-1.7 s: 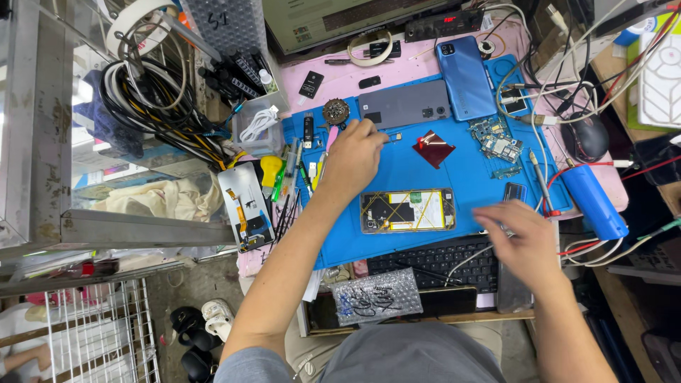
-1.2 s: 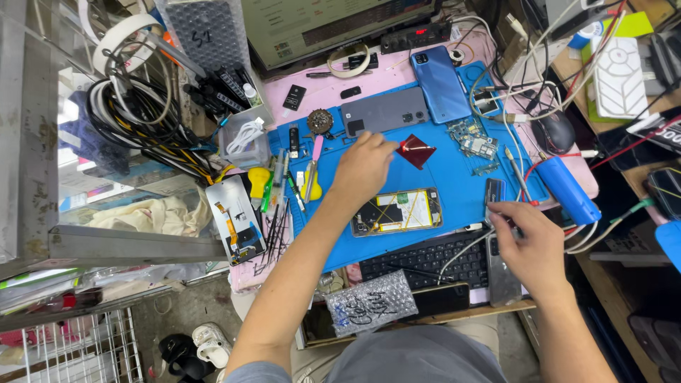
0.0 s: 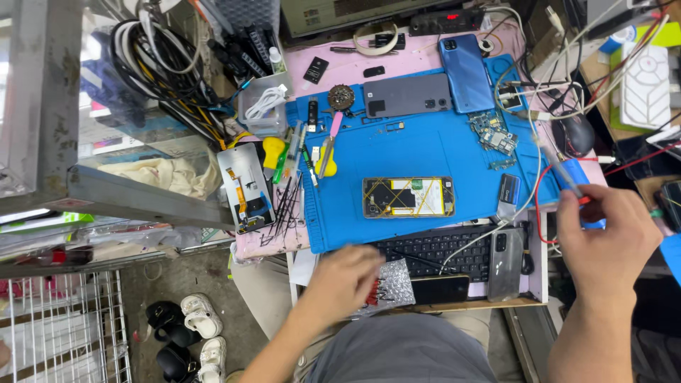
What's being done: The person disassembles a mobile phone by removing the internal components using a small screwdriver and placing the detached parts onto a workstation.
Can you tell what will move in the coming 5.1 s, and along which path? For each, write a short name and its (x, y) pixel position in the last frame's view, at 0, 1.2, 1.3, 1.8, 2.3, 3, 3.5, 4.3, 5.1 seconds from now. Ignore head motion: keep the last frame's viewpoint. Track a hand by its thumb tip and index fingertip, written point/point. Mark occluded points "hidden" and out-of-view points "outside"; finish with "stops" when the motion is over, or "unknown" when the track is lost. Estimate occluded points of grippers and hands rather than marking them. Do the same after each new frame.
red plastic film piece: (371, 290) (375, 273) stops
small screwdriver with red cap: (562, 174) (493, 187) (491, 187) (514, 180) (500, 177) (503, 178) (461, 226) (442, 239) (495, 163)
left hand: (374, 269)/(379, 258) (358, 139)/(354, 130) (361, 137)/(358, 126) (375, 122)/(370, 108) (369, 118)/(369, 104) (370, 139)/(369, 124) (397, 243)/(395, 226) (395, 251)/(392, 233) (392, 185)/(390, 167)
right hand: (569, 197)/(575, 199) (488, 188)/(501, 172) (486, 190)/(497, 174) (511, 183)/(525, 168) (499, 183)/(512, 167) (501, 186)/(516, 172) (469, 233)/(475, 215) (446, 249)/(447, 230) (489, 167)/(504, 148)

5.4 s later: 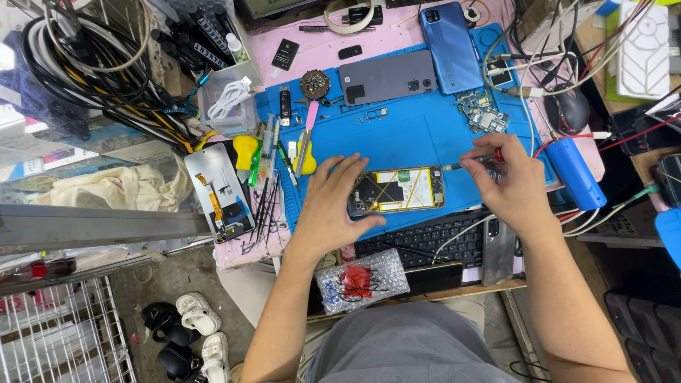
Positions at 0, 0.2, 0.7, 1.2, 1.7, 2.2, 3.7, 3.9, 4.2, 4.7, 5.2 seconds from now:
small screwdriver with red cap: (472, 162) (472, 159) (464, 158) (472, 169) (481, 181) (477, 173) (448, 155) (455, 152) (448, 156) (382, 137) (394, 186)
left hand: (382, 224)/(364, 160) (381, 231)/(365, 159) (379, 222)/(364, 161) (425, 193)/(429, 178) (422, 189)/(422, 187) (414, 201)/(407, 162) (373, 218)/(357, 158) (375, 218)/(357, 157) (375, 218)/(358, 158) (374, 221)/(356, 160) (350, 192)/(344, 174)
right hand: (466, 160)/(481, 140) (464, 158)/(478, 140) (456, 161)/(469, 144) (466, 167)/(478, 144) (477, 184)/(494, 166) (475, 179)/(486, 159) (445, 148)/(443, 133) (448, 154)/(449, 134) (444, 146)/(449, 135) (387, 144)/(380, 132) (405, 190)/(396, 182)

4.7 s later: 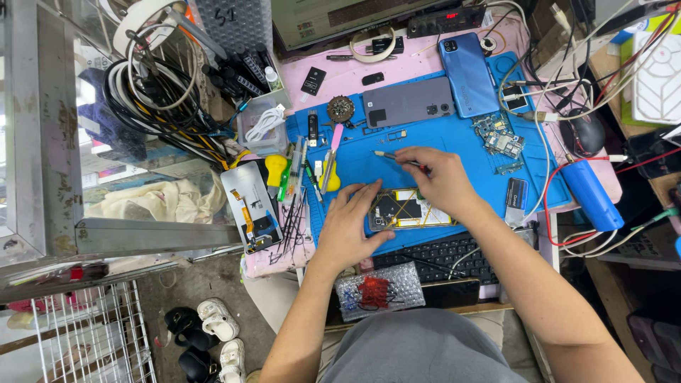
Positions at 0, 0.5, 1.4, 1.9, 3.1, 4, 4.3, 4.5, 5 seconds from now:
small screwdriver with red cap: (402, 161) (413, 206) (408, 215) (481, 185) (468, 192) (431, 151) (401, 152) (414, 155) (438, 145)
left hand: (393, 238)/(378, 181) (372, 210)/(366, 193) (368, 215)/(369, 210) (389, 242)/(378, 182) (385, 236)/(364, 175) (386, 237)/(363, 177) (386, 235)/(362, 177) (382, 225)/(363, 177) (397, 158)/(395, 143)
right hand: (406, 167)/(400, 156) (423, 210)/(415, 202) (413, 222)/(408, 208) (475, 187)/(485, 169) (461, 195)/(455, 174) (434, 159)/(429, 146) (405, 158)/(396, 145) (419, 162)/(411, 147) (447, 146)/(443, 128)

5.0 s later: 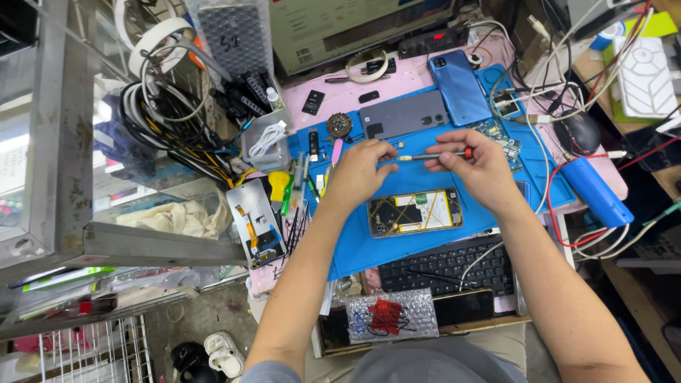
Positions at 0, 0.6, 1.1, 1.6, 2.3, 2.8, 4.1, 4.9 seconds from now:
small screwdriver with red cap: (434, 155) (435, 157) (434, 163) (475, 179) (474, 191) (468, 188) (449, 173) (449, 175)
left hand: (397, 170)/(394, 156) (396, 162)/(392, 157) (394, 168)/(393, 167) (399, 185)/(399, 166) (398, 193)/(400, 181) (397, 194)/(397, 188) (407, 190)/(410, 178) (399, 179)/(393, 179)
right hand: (443, 156)/(438, 140) (442, 155)/(438, 141) (439, 166)/(434, 150) (475, 178)/(472, 164) (477, 190)/(472, 177) (466, 181)/(466, 168) (447, 172)/(452, 158) (448, 174)/(452, 160)

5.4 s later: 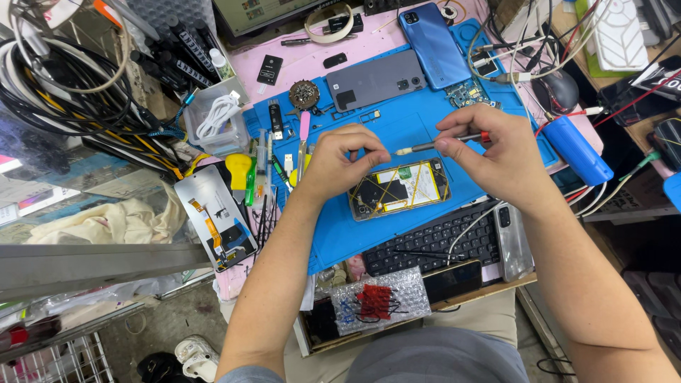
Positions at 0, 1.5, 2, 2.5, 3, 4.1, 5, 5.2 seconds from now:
small screwdriver with red cap: (442, 143) (472, 164) (470, 170) (457, 177) (456, 176) (446, 158) (431, 170) (434, 174)
left hand: (388, 157)/(385, 154) (392, 175)/(394, 156) (387, 184)/(389, 168) (386, 184)/(389, 170) (387, 185)/(388, 170) (389, 169)/(391, 165) (394, 175)/(394, 170) (395, 184)/(400, 168)
right hand: (440, 145)/(444, 126) (470, 168)/(468, 150) (469, 175)/(464, 159) (453, 168)/(457, 149) (459, 169)/(457, 153) (452, 159)/(454, 148) (443, 182)/(427, 167) (449, 186)/(438, 173)

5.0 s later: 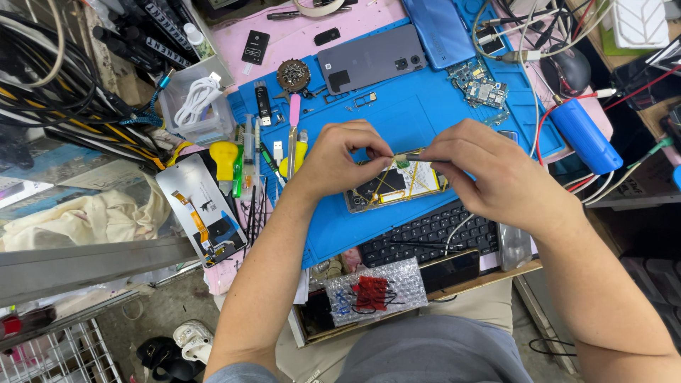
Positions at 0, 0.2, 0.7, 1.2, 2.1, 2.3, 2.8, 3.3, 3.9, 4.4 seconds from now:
small screwdriver with red cap: (429, 159) (432, 162) (482, 177) (467, 182) (464, 179) (462, 183) (460, 181) (429, 114) (416, 117) (423, 120)
left hand: (388, 163)/(389, 158) (390, 173)/(395, 155) (387, 177)/(395, 156) (388, 178)/(395, 156) (388, 178)/(393, 157) (387, 179)/(393, 157) (387, 179)/(393, 157) (362, 125)/(361, 121) (367, 130)/(362, 112) (363, 124)/(361, 117)
right hand: (441, 171)/(425, 156) (448, 175)/(436, 162) (491, 185)/(484, 172) (469, 183)/(470, 168) (465, 179)/(463, 161) (464, 179)/(467, 161) (463, 183)/(458, 167) (432, 121)/(429, 111) (424, 124)/(420, 114) (428, 129)/(424, 119)

